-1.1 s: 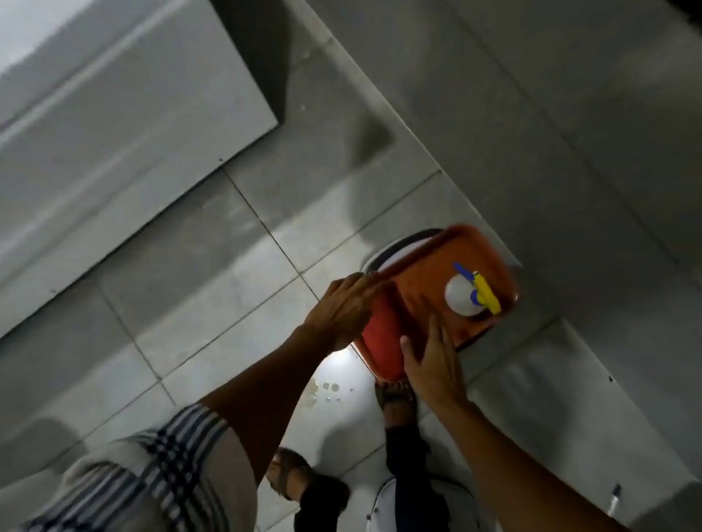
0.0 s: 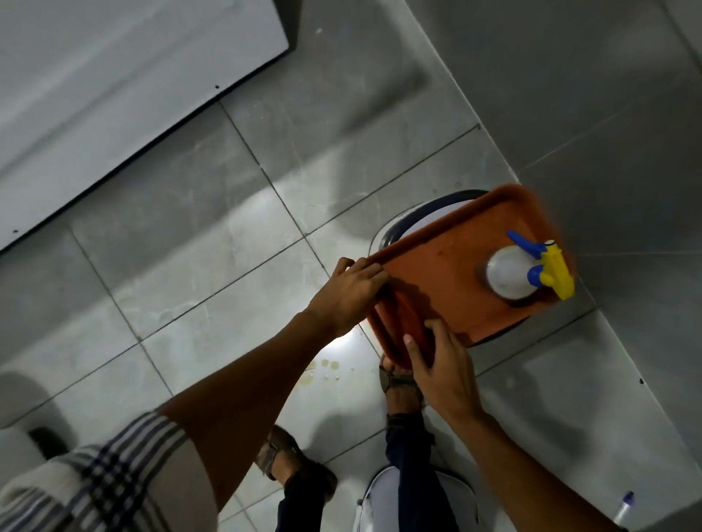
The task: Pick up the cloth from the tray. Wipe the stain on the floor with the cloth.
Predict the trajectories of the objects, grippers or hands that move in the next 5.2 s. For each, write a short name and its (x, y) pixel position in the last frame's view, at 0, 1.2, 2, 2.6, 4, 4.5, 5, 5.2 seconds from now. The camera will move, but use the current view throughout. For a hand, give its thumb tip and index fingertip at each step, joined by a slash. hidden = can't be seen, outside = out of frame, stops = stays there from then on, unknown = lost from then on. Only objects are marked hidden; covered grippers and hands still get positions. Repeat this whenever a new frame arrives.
red cloth: (407, 322) (308, 359) (316, 369) (320, 371) (323, 378) (278, 358) (297, 386) (301, 384)
left hand: (381, 290)/(389, 277) (243, 367)/(222, 354) (244, 378)/(227, 363) (238, 378)/(225, 364) (239, 378)/(224, 364) (238, 378)/(225, 363) (254, 363)/(251, 354) (288, 359)/(289, 340)
right hand: (406, 339)/(419, 329) (307, 370)/(305, 343) (305, 376)/(304, 349) (311, 378)/(306, 351) (314, 387)/(310, 359) (268, 368)/(263, 340) (299, 380)/(306, 353) (313, 390)/(323, 373)

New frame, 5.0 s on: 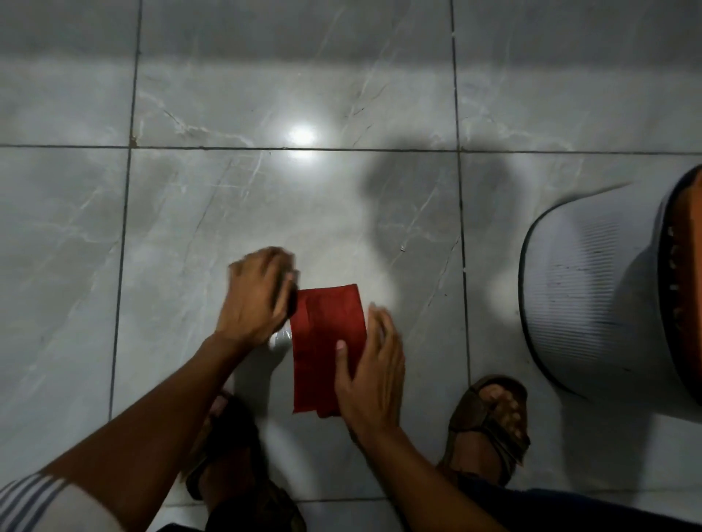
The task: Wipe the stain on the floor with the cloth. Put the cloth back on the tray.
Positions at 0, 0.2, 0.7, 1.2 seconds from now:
red cloth: (328, 349) (333, 350) (346, 345) outside
left hand: (290, 273)/(288, 260) (343, 299)/(357, 273) (354, 290)/(349, 300) outside
right hand: (342, 340)/(373, 307) (352, 369)/(377, 353) (349, 337)/(391, 299) outside

